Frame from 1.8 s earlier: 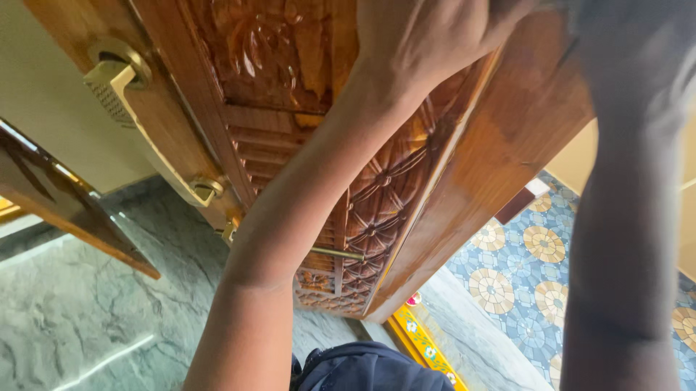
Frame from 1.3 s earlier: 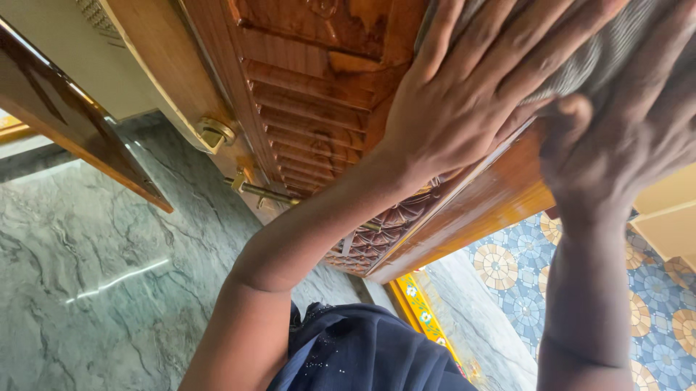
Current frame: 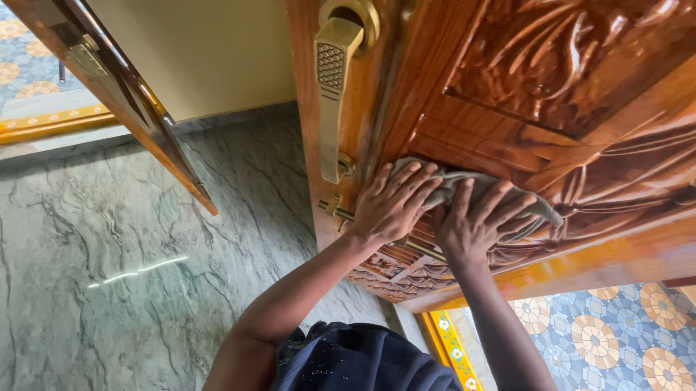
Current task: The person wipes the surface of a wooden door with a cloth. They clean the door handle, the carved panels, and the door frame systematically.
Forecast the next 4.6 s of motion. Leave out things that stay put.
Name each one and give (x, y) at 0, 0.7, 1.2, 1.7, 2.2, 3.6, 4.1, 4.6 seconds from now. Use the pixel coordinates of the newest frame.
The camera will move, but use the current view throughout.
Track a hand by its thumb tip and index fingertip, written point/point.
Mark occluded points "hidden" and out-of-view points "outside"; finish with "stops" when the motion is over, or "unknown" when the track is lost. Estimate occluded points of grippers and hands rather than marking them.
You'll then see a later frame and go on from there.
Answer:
grey cleaning cloth: (473, 198) (309, 186) (328, 82) (329, 77) (288, 71) outside outside outside
left hand: (428, 207)/(435, 178) (297, 198)/(300, 171) (287, 73)/(300, 39) (312, 106)/(341, 87) (260, 66)/(277, 45) (295, 6)/outside unknown
right hand: (440, 203)/(472, 180) (305, 216)/(308, 178) (298, 96)/(336, 71) (291, 115)/(352, 113) (282, 103)/(302, 87) (264, 37)/(290, 28) outside outside

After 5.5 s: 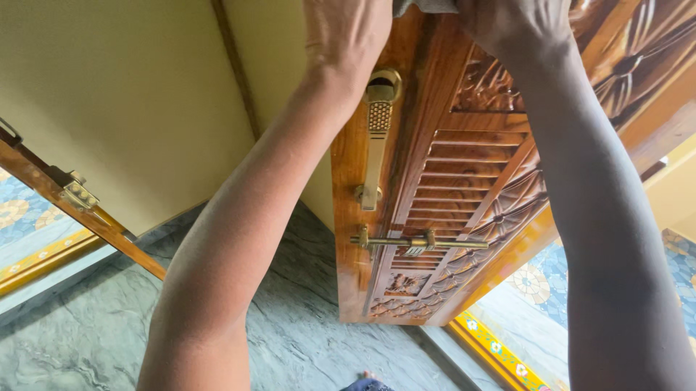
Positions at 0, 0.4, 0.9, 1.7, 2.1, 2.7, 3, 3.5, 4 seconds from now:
grey cleaning cloth: hidden hidden outside (650, 122) (552, 192) (505, 222) (440, 225) (372, 223) (450, 216)

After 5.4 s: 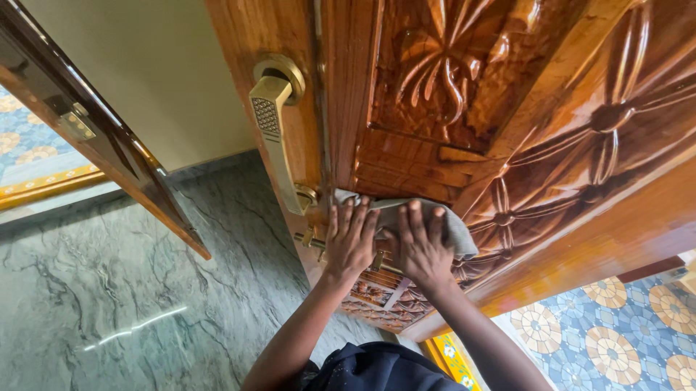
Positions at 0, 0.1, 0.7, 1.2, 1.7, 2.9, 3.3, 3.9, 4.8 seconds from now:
grey cleaning cloth: (397, 219) (373, 214) (455, 193) (545, 237) outside (693, 105) (686, 112) (592, 221) (427, 263)
left hand: (372, 228)/(374, 207) (361, 225)/(354, 204) (463, 227)/(438, 178) (530, 259)/(542, 223) outside outside/(681, 50) outside (550, 248)/(572, 220) (412, 277)/(422, 257)
right hand: (388, 233)/(404, 207) (368, 227)/(377, 200) (469, 206)/(474, 178) (536, 267)/(571, 250) outside outside outside (569, 234)/(634, 221) (409, 284)/(448, 261)

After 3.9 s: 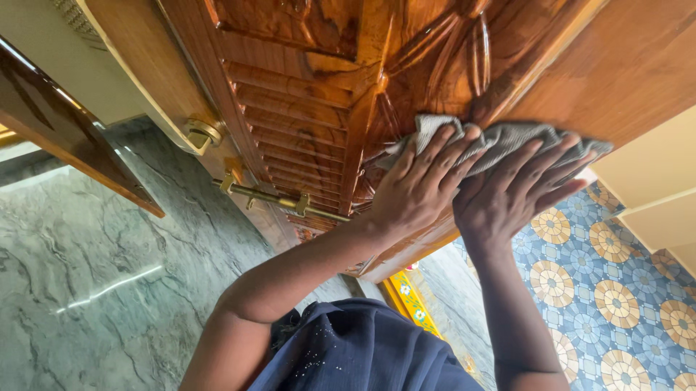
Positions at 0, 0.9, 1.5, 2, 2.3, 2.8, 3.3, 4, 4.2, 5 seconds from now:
grey cleaning cloth: (500, 147) (354, 206) (221, 173) (228, 165) (318, 184) (458, 201) (389, 164) (253, 178) (277, 182) (233, 32)
left hand: (460, 179)/(480, 146) (338, 222)/(347, 200) (221, 184)/(208, 160) (245, 183)/(214, 156) (330, 209)/(309, 175) (444, 224)/(461, 191) (367, 187)/(369, 156) (250, 193)/(236, 167) (272, 201)/(259, 173) (229, 64)/outside
right hand: (481, 163)/(538, 142) (338, 229)/(376, 204) (223, 205)/(229, 168) (248, 186)/(229, 162) (345, 201)/(337, 185) (456, 217)/(492, 199) (366, 190)/(404, 159) (250, 203)/(248, 175) (288, 209)/(285, 181) (253, 83)/(240, 36)

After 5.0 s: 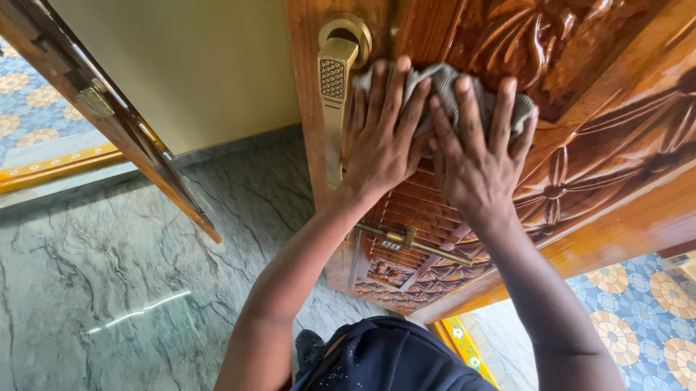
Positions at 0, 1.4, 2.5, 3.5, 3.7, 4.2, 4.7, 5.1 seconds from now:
grey cleaning cloth: (440, 98) (468, 261) (517, 138) (473, 171) (461, 179) (419, 228) (596, 190) (603, 165)
left hand: (428, 123)/(428, 73) (418, 252)/(411, 244) (504, 165)/(505, 119) (454, 192)/(474, 166) (445, 193)/(466, 173) (406, 248)/(408, 235) (555, 219)/(577, 180) (586, 196)/(613, 150)
right hand: (439, 138)/(439, 100) (508, 271)/(516, 253) (522, 177)/(567, 139) (488, 200)/(500, 174) (476, 211)/(480, 186) (440, 253)/(431, 234) (583, 232)/(628, 189) (581, 209)/(603, 184)

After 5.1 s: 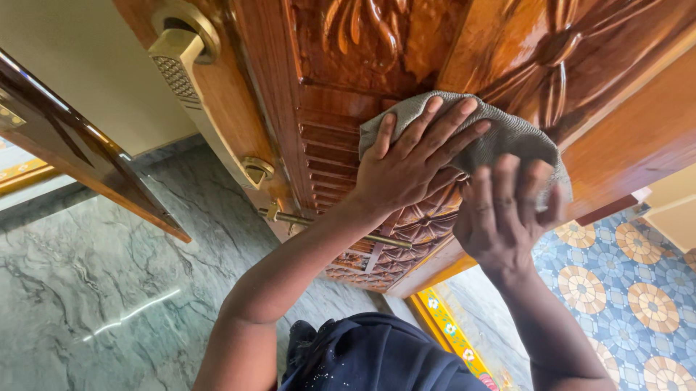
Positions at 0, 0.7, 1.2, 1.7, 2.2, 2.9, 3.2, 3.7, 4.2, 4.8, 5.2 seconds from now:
grey cleaning cloth: (478, 141) (444, 199) (418, 239) (600, 172) (570, 186) (451, 260) (438, 296) (586, 143) (483, 199) (257, 100) (290, 185)
left hand: (468, 175)/(480, 126) (423, 218)/(441, 192) (401, 256)/(409, 236) (566, 207)/(611, 179) (534, 212)/(573, 195) (449, 284)/(451, 262) (444, 312)/(437, 297) (538, 161)/(603, 160) (458, 206)/(487, 188) (209, 137)/(190, 100) (268, 219)/(258, 202)
right hand: (468, 188)/(480, 162) (451, 213)/(448, 199) (430, 255)/(422, 245) (628, 198)/(667, 166) (554, 207)/(592, 174) (450, 280)/(458, 260) (443, 310)/(441, 287) (585, 168)/(597, 133) (465, 209)/(498, 188) (239, 133)/(203, 86) (279, 221)/(259, 184)

